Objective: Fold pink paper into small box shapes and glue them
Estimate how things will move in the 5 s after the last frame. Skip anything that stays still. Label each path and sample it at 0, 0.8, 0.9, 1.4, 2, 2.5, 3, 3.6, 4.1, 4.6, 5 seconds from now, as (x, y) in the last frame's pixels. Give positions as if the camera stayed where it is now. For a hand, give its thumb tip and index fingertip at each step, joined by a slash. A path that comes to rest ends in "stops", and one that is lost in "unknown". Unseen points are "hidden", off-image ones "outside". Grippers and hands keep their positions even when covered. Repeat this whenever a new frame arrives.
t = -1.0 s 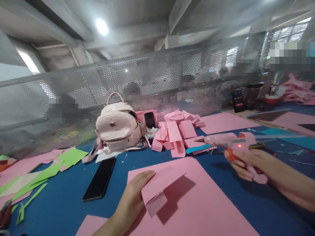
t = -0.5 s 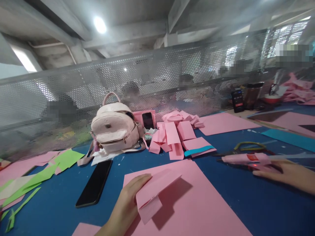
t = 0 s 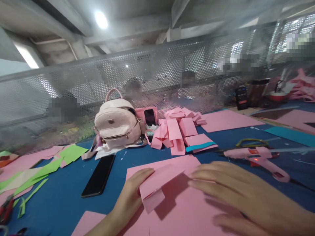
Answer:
folded pink paper box piece: (158, 185) (158, 180) (158, 180) (157, 182) (156, 186) (158, 189) (158, 190) (158, 189) (157, 188) (152, 183) (150, 183)
left hand: (155, 191)/(156, 172) (142, 175)/(138, 162) (142, 173)/(138, 161) (141, 171)/(140, 158) (145, 176)/(140, 157) (148, 182)/(142, 157) (149, 182)/(143, 157) (148, 180)/(143, 157) (148, 180)/(142, 156) (150, 185)/(134, 155) (156, 192)/(129, 157)
right hand: (203, 218)/(184, 189) (165, 175)/(163, 177) (165, 177)/(163, 178) (170, 184)/(162, 180) (178, 178)/(161, 177) (169, 189)/(151, 179) (173, 190)/(154, 179) (170, 190)/(154, 181) (170, 189)/(154, 182) (163, 194)/(162, 191) (163, 195)/(165, 193)

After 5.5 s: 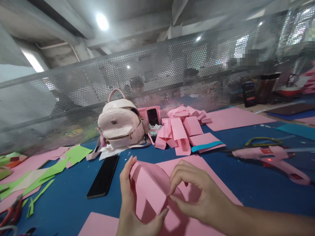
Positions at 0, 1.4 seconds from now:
folded pink paper box piece: (154, 186) (160, 181)
left hand: (163, 195)/(133, 159) (147, 178)/(137, 156)
right hand: (173, 195)/(173, 197) (170, 188)/(172, 186)

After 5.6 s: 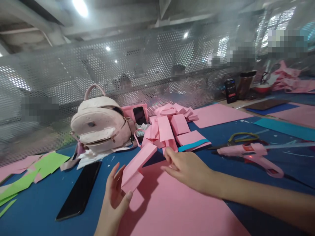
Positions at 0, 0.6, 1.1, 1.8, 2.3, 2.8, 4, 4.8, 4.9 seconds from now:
folded pink paper box piece: (138, 167) (139, 167) (139, 167) (140, 168) (134, 165) (133, 165) (148, 175) (153, 176) (155, 177)
left hand: (131, 183)/(120, 163) (131, 184)/(120, 164) (130, 184)/(120, 164) (133, 187)/(121, 165) (126, 184)/(115, 164) (125, 184)/(113, 163) (139, 200)/(135, 170) (144, 204)/(140, 172) (146, 203)/(142, 174)
right hand: (166, 165)/(169, 162) (162, 172)/(173, 185) (162, 181)/(174, 200) (169, 167)/(178, 189) (164, 180)/(161, 192) (163, 183)/(159, 186) (162, 187)/(157, 185) (156, 194)/(154, 202) (155, 192)/(157, 207)

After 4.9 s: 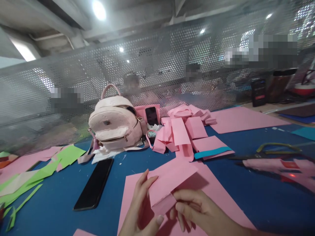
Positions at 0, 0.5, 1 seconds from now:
folded pink paper box piece: (170, 184) (169, 181) (171, 177)
left hand: (161, 212)/(155, 179) (161, 211)/(163, 184) (162, 211)/(164, 184)
right hand: (172, 202)/(173, 218) (171, 199)/(171, 215) (172, 198)/(169, 207)

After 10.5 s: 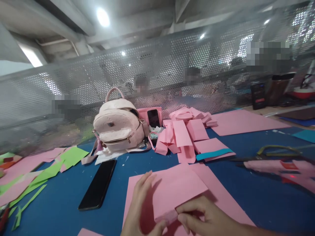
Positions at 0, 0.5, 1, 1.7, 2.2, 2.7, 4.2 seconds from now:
folded pink paper box piece: (176, 193) (173, 191) (175, 191) (168, 193) (172, 197) (174, 204) (174, 206)
left hand: (166, 217)/(154, 177) (165, 234)/(146, 169) (172, 229)/(150, 171) (165, 216)/(168, 189) (172, 226)/(167, 191) outside/(166, 191) (161, 218)/(161, 228)
right hand: (176, 215)/(192, 232) (176, 227)/(179, 229) (176, 224)/(175, 222) (179, 217)/(178, 213) (182, 224)/(181, 226) (183, 220)/(185, 226) (181, 217)/(179, 225)

